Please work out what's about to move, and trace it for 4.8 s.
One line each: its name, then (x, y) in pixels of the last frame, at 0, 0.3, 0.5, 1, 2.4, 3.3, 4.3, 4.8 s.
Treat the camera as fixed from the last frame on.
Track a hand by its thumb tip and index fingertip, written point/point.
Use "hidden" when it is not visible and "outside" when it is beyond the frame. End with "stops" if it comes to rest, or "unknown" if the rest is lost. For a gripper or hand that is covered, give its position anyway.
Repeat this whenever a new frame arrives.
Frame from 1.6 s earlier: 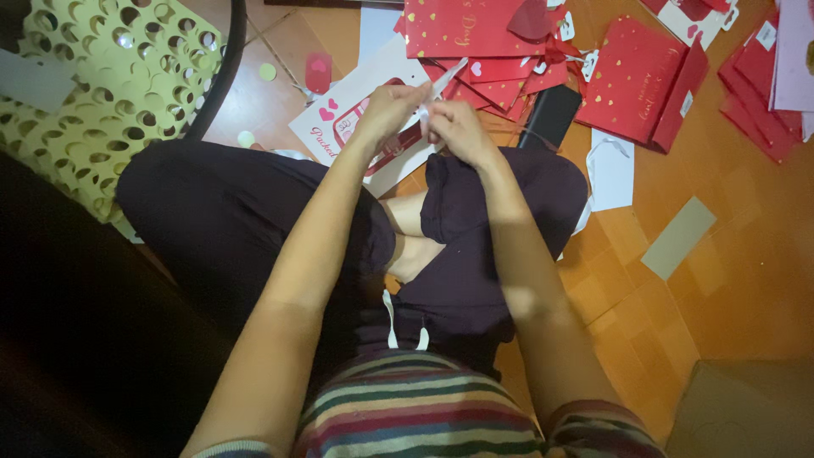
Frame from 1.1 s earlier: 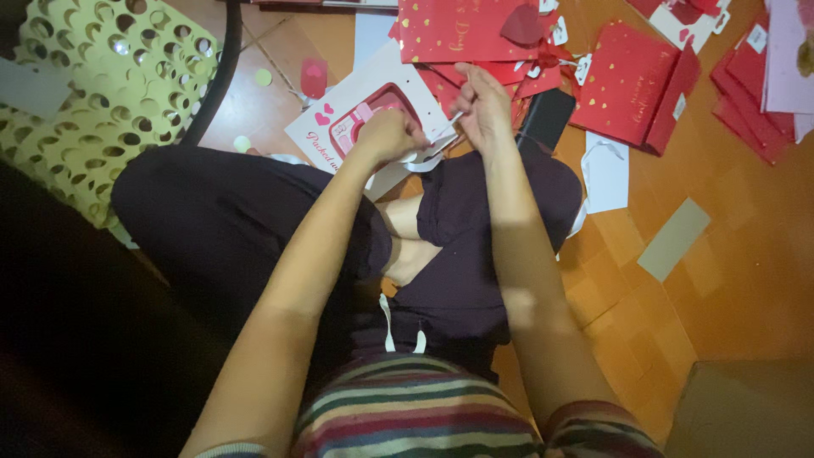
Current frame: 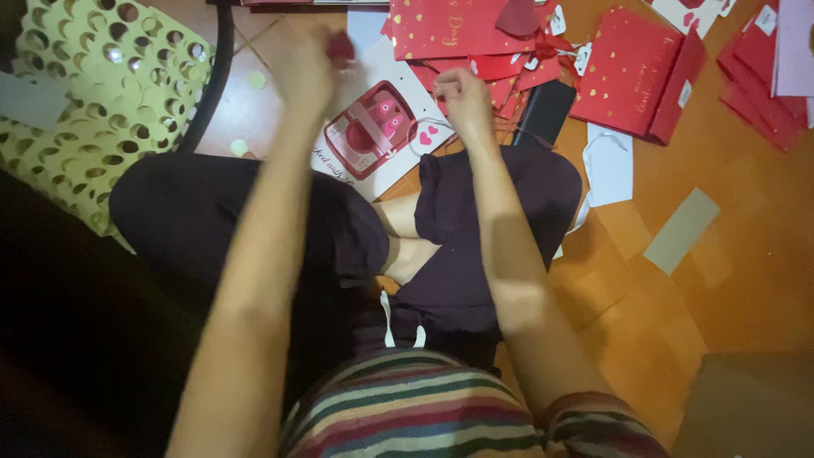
red heart-shaped tag: (340, 48) (389, 100) (395, 112) (398, 114) (413, 102) hidden (418, 130) (417, 130)
left hand: (354, 70)/(333, 45) (392, 114)/(392, 90) (399, 119)/(386, 102) (403, 121)/(392, 111) (416, 111)/(408, 110) (353, 32)/(357, 34) (391, 73)/(385, 76) (395, 78)/(390, 82)
right hand: (445, 85)/(439, 80) (439, 89)/(440, 87) (433, 96)/(432, 95) (427, 111)/(423, 107) (427, 97)/(422, 102) (417, 105)/(424, 99) (412, 102)/(404, 63) (420, 96)/(402, 73)

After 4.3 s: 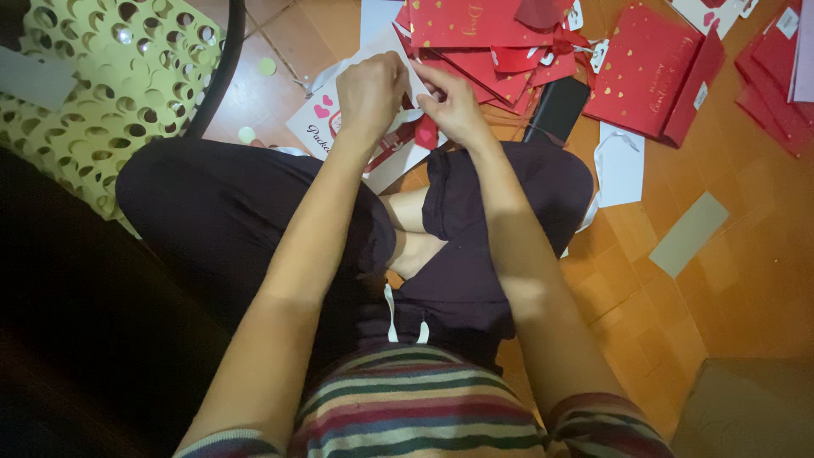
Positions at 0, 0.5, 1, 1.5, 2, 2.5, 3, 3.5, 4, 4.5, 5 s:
white gift bag with pink backpack print: (374, 117) (372, 114) (374, 122) (375, 119) (369, 119) outside (499, 13) stops
red heart-shaped tag: (426, 132) (424, 132) (431, 125) (438, 117) (481, 81) (534, 39) stops
white heart-shaped tag: hidden (396, 118) (393, 128) (390, 116) (387, 116) (346, 64) (403, 96) (432, 101) (431, 115) (386, 97) (399, 100)
red gift bag with gold hearts: hidden hidden hidden hidden hidden hidden outside outside outside outside (379, 93)
left hand: (401, 71)/(394, 74) (404, 77)/(399, 80) (415, 85)/(392, 92) (397, 78)/(383, 81) (398, 60)/(385, 72) outside/(340, 10) (378, 33)/(399, 45) (408, 43)/(429, 56) (412, 60)/(425, 65) (344, 47)/(366, 47) (382, 36)/(397, 53)
right hand: (420, 100)/(414, 61) (428, 95)/(411, 71) (421, 91)/(417, 86) (483, 48)/(474, 50) (396, 125)/(403, 104) (561, 21)/(560, 7) (395, 6)/outside (381, 10)/outside (376, 16)/outside outside (447, 11)/outside

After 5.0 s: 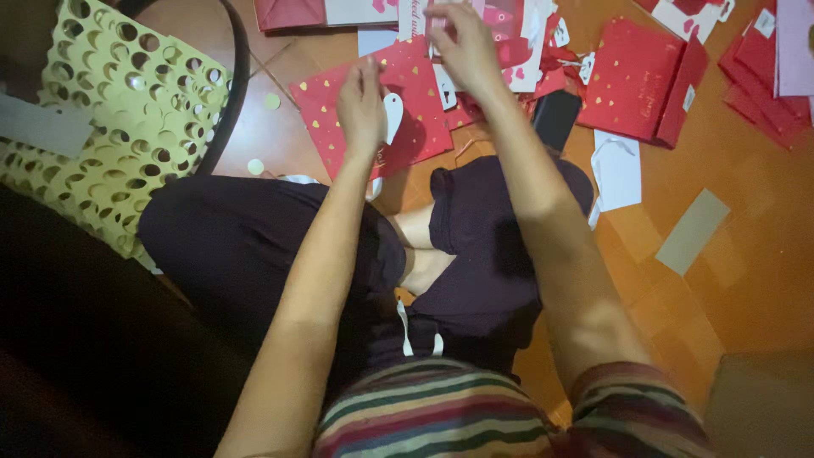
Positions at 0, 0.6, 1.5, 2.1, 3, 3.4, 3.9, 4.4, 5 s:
white gift bag with pink backpack print: (490, 32) (490, 32) (490, 32) (490, 32) (490, 32) (481, 25) (448, 17) (369, 17) (369, 17)
red heart-shaped tag: (513, 52) (513, 52) (513, 52) (513, 52) (513, 52) (530, 36) (456, 24) (392, 14) (392, 14)
white heart-shaped tag: (392, 117) (386, 107) (376, 101) hidden hidden hidden hidden hidden hidden
red gift bag with gold hearts: (371, 112) (363, 114) (338, 117) (367, 113) (355, 118) (351, 124) (345, 131) (340, 127) (304, 94)
stack of red gift bags: (528, 87) (528, 87) (528, 87) (528, 87) (528, 87) (503, 102) (479, 70) (461, 73) (468, 36)
left hand: (371, 58)/(386, 73) (387, 97)/(387, 88) (379, 113)/(384, 113) (414, 105)/(421, 106) (396, 122)/(389, 117) (391, 131)/(387, 125) (382, 135)/(378, 129) (370, 127)/(365, 122) (357, 102)/(342, 82)
right hand: (432, 30)/(429, 14) (434, 115)/(439, 117) (398, 164)/(393, 117) (419, 124)/(427, 102) (493, 81)/(496, 88) (524, 59)/(517, 63) (473, 37)/(507, 43) (452, 63)/(483, 64) (492, 78)/(491, 61)

